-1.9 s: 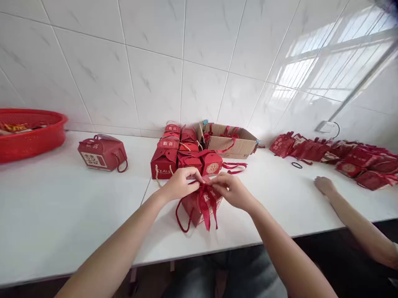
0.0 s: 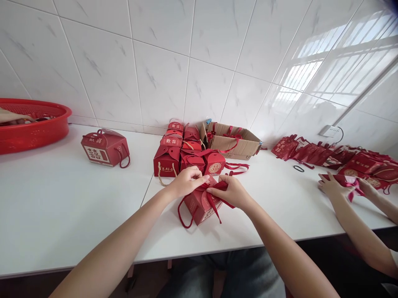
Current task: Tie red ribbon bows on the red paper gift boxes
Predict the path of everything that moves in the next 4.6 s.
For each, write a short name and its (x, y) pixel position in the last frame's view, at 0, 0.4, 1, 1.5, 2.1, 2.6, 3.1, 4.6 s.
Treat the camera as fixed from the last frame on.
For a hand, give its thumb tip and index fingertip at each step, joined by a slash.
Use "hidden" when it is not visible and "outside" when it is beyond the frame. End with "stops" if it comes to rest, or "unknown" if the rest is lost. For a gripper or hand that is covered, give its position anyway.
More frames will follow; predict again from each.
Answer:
red paper gift box with cord handle: (202, 204) (204, 202) (207, 202) (208, 203) (213, 203) (218, 201) (218, 196) (215, 188)
left hand: (211, 176)/(197, 186) (212, 182)/(195, 184) (217, 185)/(197, 188) (209, 170)/(201, 183) (217, 185)/(214, 187) (216, 186)/(212, 189) (212, 173)/(209, 176) (210, 180)/(202, 176)
right hand: (208, 189)/(219, 190) (218, 175)/(221, 189) (214, 181)/(226, 193) (221, 172)/(227, 184) (222, 188)/(228, 181) (225, 209)/(227, 218) (221, 181)/(215, 168) (216, 187)/(216, 198)

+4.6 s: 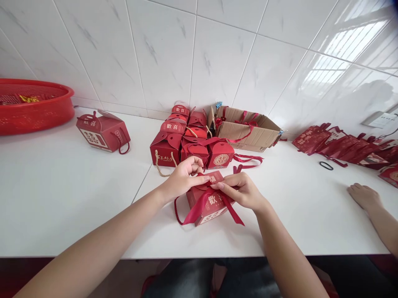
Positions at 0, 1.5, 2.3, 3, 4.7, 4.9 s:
red paper gift box with cord handle: (207, 201) (218, 205) (284, 188) (378, 182) stops
red satin ribbon: (210, 188) (214, 187) (288, 177) hidden (355, 166) (355, 166)
red paper gift box with cord handle: (103, 132) (103, 132) (103, 132) (103, 132) (209, 175) (225, 179)
left hand: (212, 176)/(201, 169) (204, 164)/(204, 173) (196, 158)/(197, 160) (197, 157)/(190, 150) (212, 195)/(198, 145) (226, 197)/(219, 159)
right hand: (218, 185)/(217, 198) (237, 213)/(222, 163) (284, 199)/(301, 186) unknown

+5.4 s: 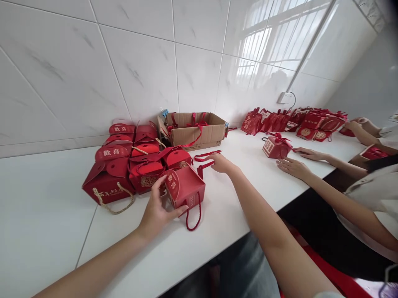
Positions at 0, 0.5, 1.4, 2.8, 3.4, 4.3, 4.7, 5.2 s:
red paper gift box with cord handle: (185, 190) (182, 192) (180, 196) (181, 197) (181, 198) (189, 209) (187, 212) (182, 212)
red satin ribbon: (206, 156) (205, 161) (198, 170) (198, 171) (197, 177) (198, 181) (200, 175) (203, 182)
left hand: (185, 205)/(166, 176) (178, 206)/(169, 183) (171, 207)/(166, 182) (174, 209)/(168, 183) (175, 210)/(169, 184) (178, 221)/(177, 189) (177, 222)/(176, 192) (176, 222)/(172, 191)
right hand: (213, 167)/(206, 162) (206, 156)/(205, 159) (199, 175)/(207, 177) (198, 175)/(202, 174) (194, 179)/(194, 183) (202, 191)/(199, 192) (207, 185)/(207, 185) (189, 167)/(193, 161)

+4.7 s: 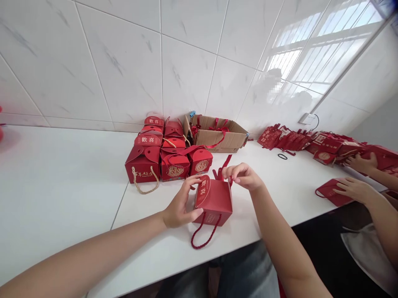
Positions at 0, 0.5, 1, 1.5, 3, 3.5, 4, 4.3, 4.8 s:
red paper gift box with cord handle: (213, 201) (209, 200) (207, 201) (206, 201) (193, 197) stops
red satin ribbon: (226, 172) (233, 177) (220, 185) (218, 183) (202, 159) (196, 162) (179, 149) (179, 144) (191, 148)
left hand: (200, 209)/(203, 182) (199, 209)/(200, 181) (200, 210)/(198, 182) (200, 210)/(199, 183) (208, 114)/(204, 126) (186, 120)/(193, 117) (170, 107)/(171, 88) (177, 99)/(167, 88) (195, 107)/(199, 102)
right hand: (233, 182)/(232, 182) (228, 161)/(230, 157) (214, 184)/(218, 180) (210, 182)/(217, 180) (233, 186)/(237, 197) (248, 159)/(247, 157) (225, 121)/(226, 123) (229, 117)/(232, 117) (233, 114)/(240, 118)

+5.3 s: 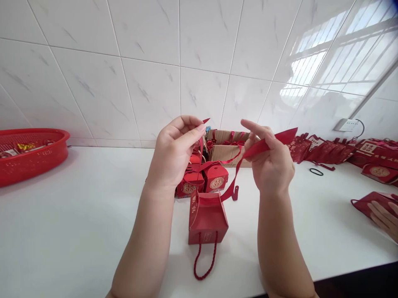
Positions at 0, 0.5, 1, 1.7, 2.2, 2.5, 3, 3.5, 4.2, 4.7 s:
red satin ribbon: (235, 178) (229, 183) (228, 185) (229, 185) (231, 184) (231, 184) (238, 184) (238, 183) (231, 145) (232, 147)
left hand: (207, 129)/(204, 128) (200, 120)/(191, 116) (197, 116)/(189, 123) (196, 119)/(197, 118) (203, 124)/(182, 115) (204, 124)/(182, 114) (207, 122)/(183, 110) (194, 119)/(169, 109) (232, 146)/(221, 127) (233, 147)/(225, 148)
right hand: (273, 129)/(244, 127) (264, 131)/(269, 136) (266, 132)/(266, 134) (265, 132)/(263, 134) (259, 133)/(257, 137) (262, 133)/(259, 136) (272, 133)/(267, 137) (278, 130)/(278, 134) (231, 148)/(224, 149) (236, 138)/(229, 155)

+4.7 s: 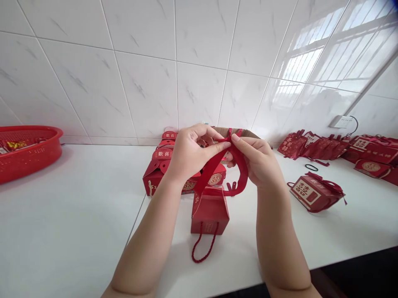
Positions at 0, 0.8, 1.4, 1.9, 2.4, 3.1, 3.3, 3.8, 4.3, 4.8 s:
red paper gift box with cord handle: (210, 211) (210, 211) (210, 211) (210, 211) (206, 217) (226, 227) stops
red satin ribbon: (230, 144) (221, 153) (224, 151) (225, 151) (207, 198) (212, 205) (212, 204) (229, 202) (253, 197) (240, 193)
left hand: (232, 144)/(224, 145) (215, 147)/(220, 156) (222, 156)/(231, 147) (219, 143)/(226, 146) (142, 193)/(139, 192) (142, 199)/(143, 196) (153, 202)/(164, 195) (220, 205)/(208, 197) (244, 198)/(238, 190) (233, 182)/(226, 192)
right hand: (234, 135)/(227, 152) (227, 153)/(220, 155) (230, 147)/(224, 150) (231, 144)/(223, 145) (281, 207)/(281, 210) (301, 218)/(299, 219) (292, 211)/(298, 201) (241, 200)/(249, 223) (270, 209)/(259, 201) (243, 198)/(239, 192)

